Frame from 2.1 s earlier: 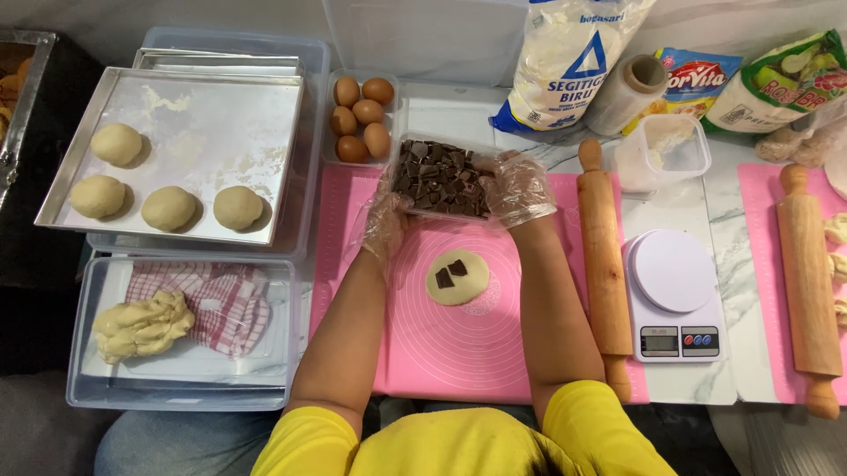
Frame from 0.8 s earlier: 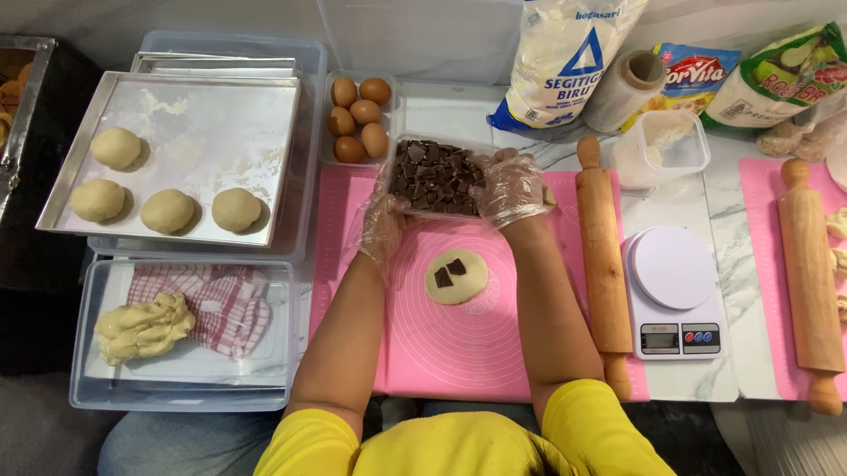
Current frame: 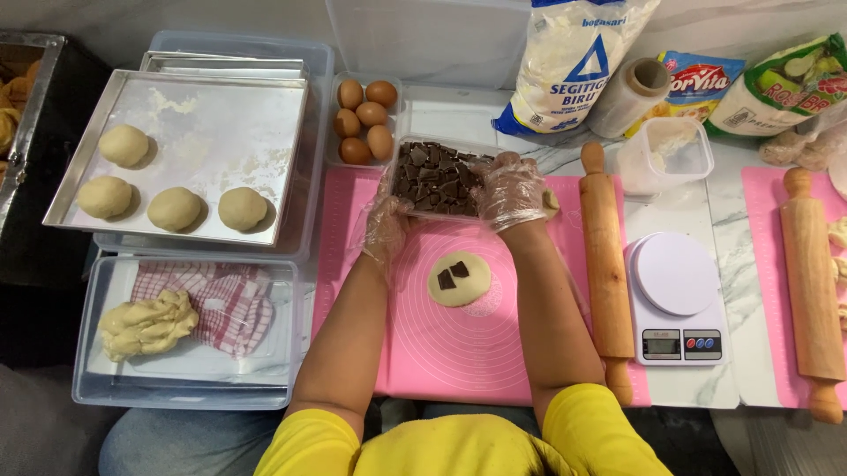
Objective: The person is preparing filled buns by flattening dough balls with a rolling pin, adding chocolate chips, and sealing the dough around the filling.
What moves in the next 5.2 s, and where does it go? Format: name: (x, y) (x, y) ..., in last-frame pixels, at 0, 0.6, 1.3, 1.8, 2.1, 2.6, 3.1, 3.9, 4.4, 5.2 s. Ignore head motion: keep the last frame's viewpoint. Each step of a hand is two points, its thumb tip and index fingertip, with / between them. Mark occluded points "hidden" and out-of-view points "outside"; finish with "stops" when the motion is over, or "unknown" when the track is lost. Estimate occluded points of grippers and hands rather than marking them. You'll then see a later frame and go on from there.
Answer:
clear plastic tub of chocolate chunks: (443, 178) (442, 176) (443, 176) (444, 176) (445, 177) (442, 161) (448, 156) (451, 138) (456, 144) (456, 144)
small dark chocolate piece: hidden hidden hidden hidden hidden hidden hidden hidden (498, 231) (464, 287)
left hand: (401, 202)/(402, 203) (401, 206)/(401, 185) (402, 205)/(408, 200) (409, 206)/(404, 217) (408, 206)/(408, 206) (404, 185)/(405, 160) (396, 175)/(410, 166) (401, 177)/(404, 155) (406, 187)/(400, 162) (427, 195)/(419, 168)
right hand: (476, 199)/(485, 175) (460, 205)/(458, 180) (451, 197)/(451, 173) (460, 180)/(461, 174) (458, 181)/(459, 170) (478, 193)/(469, 185) (467, 200)/(464, 187) (465, 166)/(464, 155) (500, 234)/(495, 220) (474, 291)/(471, 282)

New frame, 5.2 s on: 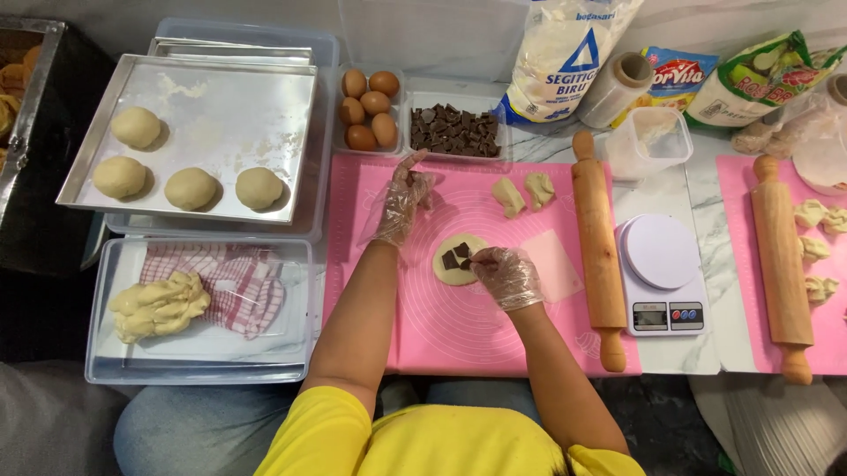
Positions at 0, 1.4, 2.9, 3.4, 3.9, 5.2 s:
left hand: (432, 174)/(423, 150) (446, 187)/(449, 176) (468, 264)/(474, 244) (456, 259)/(462, 238) (464, 267)/(471, 252) (458, 272)/(463, 243)
right hand: (474, 269)/(471, 260) (508, 217)/(506, 219) (470, 242)/(469, 235) (473, 249)/(469, 251) (467, 250)/(469, 246) (456, 269)/(461, 253)

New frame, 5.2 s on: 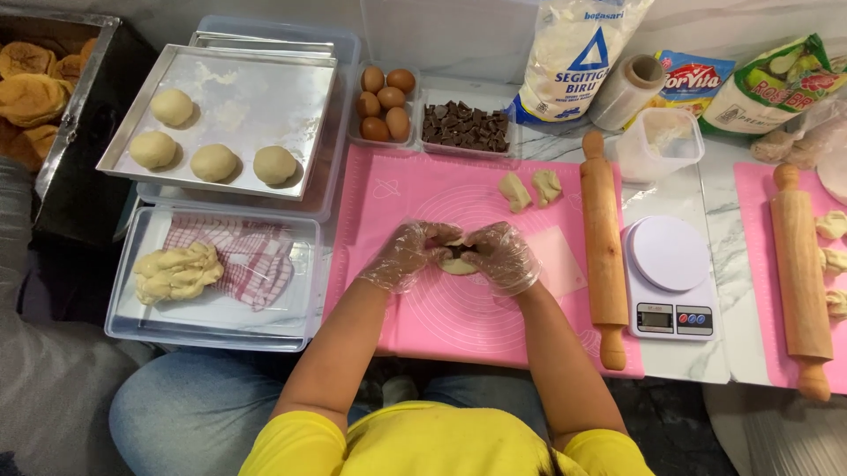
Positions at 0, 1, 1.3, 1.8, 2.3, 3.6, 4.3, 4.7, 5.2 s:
left hand: (455, 256)/(462, 229) (466, 253)/(470, 237) (468, 259)/(469, 245) (464, 260)/(466, 247) (473, 256)/(467, 242) (457, 255)/(464, 244) (469, 265)/(470, 240) (469, 267)/(470, 232) (477, 261)/(473, 226)
right hand: (457, 258)/(462, 243) (458, 257)/(458, 232) (474, 257)/(476, 231) (471, 251)/(471, 245) (463, 251)/(468, 228) (475, 245)/(475, 235) (461, 276)/(466, 251) (466, 266)/(473, 235) (470, 259)/(466, 231)

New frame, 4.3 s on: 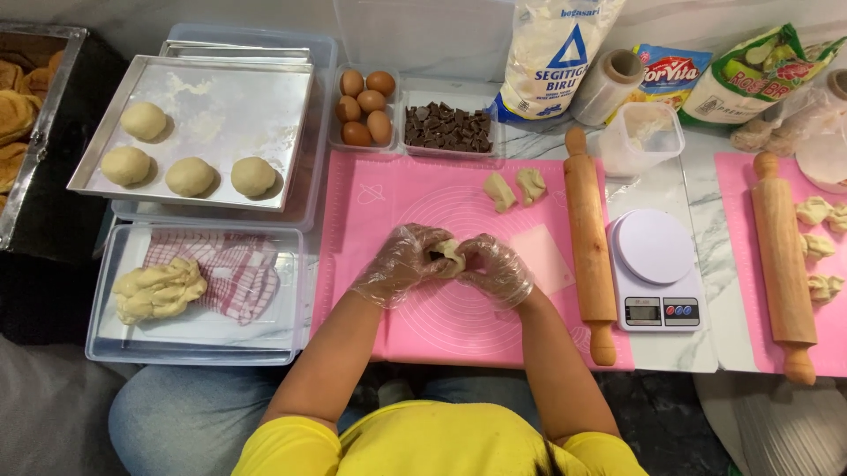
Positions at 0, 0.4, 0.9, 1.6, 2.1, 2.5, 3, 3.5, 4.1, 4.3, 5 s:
flattened dough round with chocolate filling: (447, 257) (445, 254) (448, 247) (464, 244) (460, 250) (452, 248) (461, 247) (455, 244) (457, 246) (464, 251) (460, 259)
left hand: (458, 269)/(458, 244) (458, 271)/(457, 235) (464, 266)/(459, 231) (452, 247)/(456, 233) (457, 254)/(459, 243) (455, 252)/(455, 242) (456, 257)/(455, 248) (455, 256)/(444, 233) (458, 247)/(456, 237) (456, 259)/(452, 249) (461, 263)/(467, 254)
right hand: (450, 281)/(455, 255) (455, 270)/(461, 238) (458, 263)/(453, 235) (461, 234)/(462, 224) (453, 242)/(453, 238) (453, 252)/(455, 246) (467, 236)/(467, 231) (457, 249)/(462, 240) (476, 240)/(474, 229) (472, 234)/(473, 226) (459, 253)/(469, 217)

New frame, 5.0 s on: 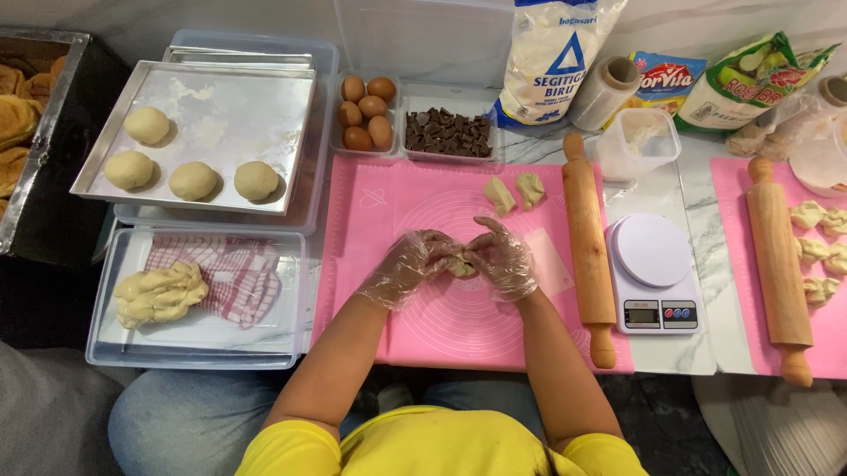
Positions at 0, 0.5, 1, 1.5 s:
left hand: (462, 266)/(468, 257) (458, 259)/(453, 248) (459, 260)/(459, 250) (453, 263)/(452, 250)
right hand: (460, 257)/(470, 220) (470, 258)/(472, 234) (463, 263)/(464, 249) (470, 252)/(475, 223)

